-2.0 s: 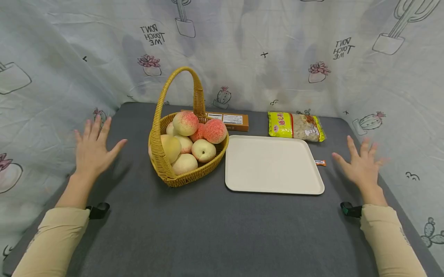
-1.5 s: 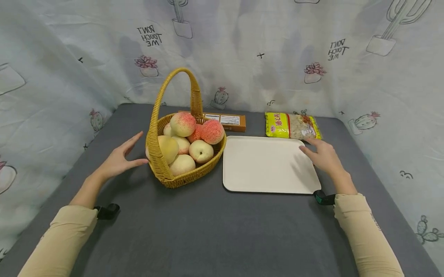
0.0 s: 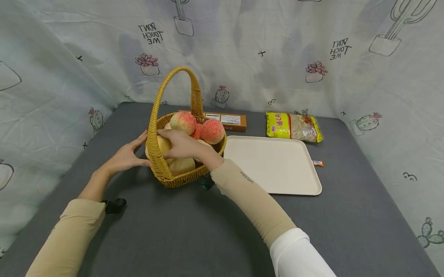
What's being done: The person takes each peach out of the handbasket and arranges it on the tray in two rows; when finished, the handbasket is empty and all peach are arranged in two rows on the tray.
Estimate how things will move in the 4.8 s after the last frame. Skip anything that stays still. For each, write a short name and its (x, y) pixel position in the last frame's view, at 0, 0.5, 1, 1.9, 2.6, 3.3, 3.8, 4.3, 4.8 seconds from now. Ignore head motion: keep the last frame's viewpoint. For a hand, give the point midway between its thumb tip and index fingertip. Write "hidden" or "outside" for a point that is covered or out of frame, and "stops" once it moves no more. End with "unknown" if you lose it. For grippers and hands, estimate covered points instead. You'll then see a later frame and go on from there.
yellow peach with pink blush: (162, 146) (164, 145) (171, 141) (219, 122) (241, 125) (242, 132) (236, 135) (235, 138) (236, 140)
right hand: (155, 143) (158, 145) (165, 142) (218, 120) (237, 122) (240, 130) (232, 132) (233, 135) (235, 137)

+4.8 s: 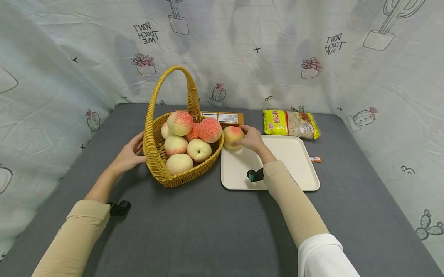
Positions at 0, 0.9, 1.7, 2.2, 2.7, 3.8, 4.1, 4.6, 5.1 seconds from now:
red peach: (210, 131) (210, 131) (209, 131) (210, 130) (214, 127) (237, 126) (243, 127) (252, 128) (256, 132)
right hand: (233, 135) (211, 122) (206, 129) (206, 128) (210, 125) (234, 125) (241, 125) (249, 127) (254, 131)

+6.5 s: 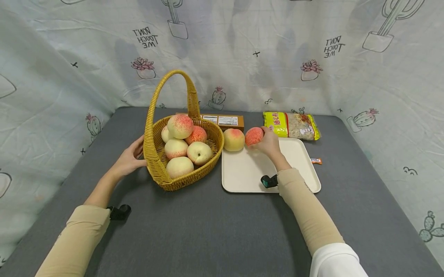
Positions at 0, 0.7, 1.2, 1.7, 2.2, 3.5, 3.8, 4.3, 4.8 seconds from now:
pale peach with pink side: (200, 153) (200, 153) (200, 153) (200, 153) (200, 153) (198, 153) (199, 147) (208, 135) (226, 133)
right hand: (254, 137) (255, 136) (255, 134) (234, 125) (200, 142) (191, 153) (194, 146) (205, 134) (223, 131)

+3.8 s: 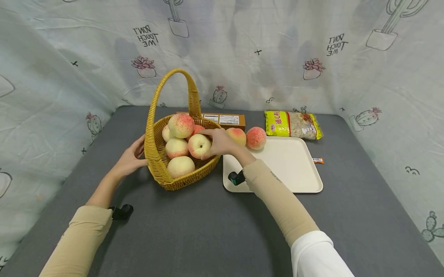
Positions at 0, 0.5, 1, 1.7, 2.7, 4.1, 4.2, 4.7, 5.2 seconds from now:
pale peach with pink side: (200, 146) (209, 135) (227, 133) (254, 129) (280, 130) (278, 139) stops
right hand: (196, 145) (206, 134) (224, 131) (252, 127) (277, 129) (278, 135) stops

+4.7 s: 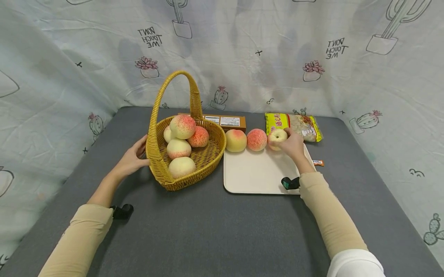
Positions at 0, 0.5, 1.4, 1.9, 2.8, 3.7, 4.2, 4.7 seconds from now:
pale peach with pink side: (278, 140) (278, 140) (279, 140) (276, 139) (278, 147) (276, 154) (278, 141) (277, 142)
right hand: (276, 136) (277, 135) (280, 138) (276, 136) (275, 137) (275, 147) (278, 137) (278, 137)

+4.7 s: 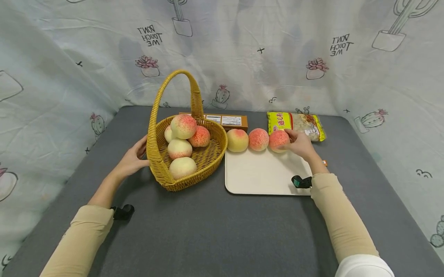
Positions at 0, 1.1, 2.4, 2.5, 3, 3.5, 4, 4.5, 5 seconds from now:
pale yellow and pink peach: (183, 127) (183, 127) (186, 126) (187, 125) (203, 127) (228, 132) (251, 138) (273, 140) (293, 140)
right hand: (280, 137) (218, 119) (184, 122) (185, 122) (201, 123) (228, 129) (250, 135) (275, 137) (295, 136)

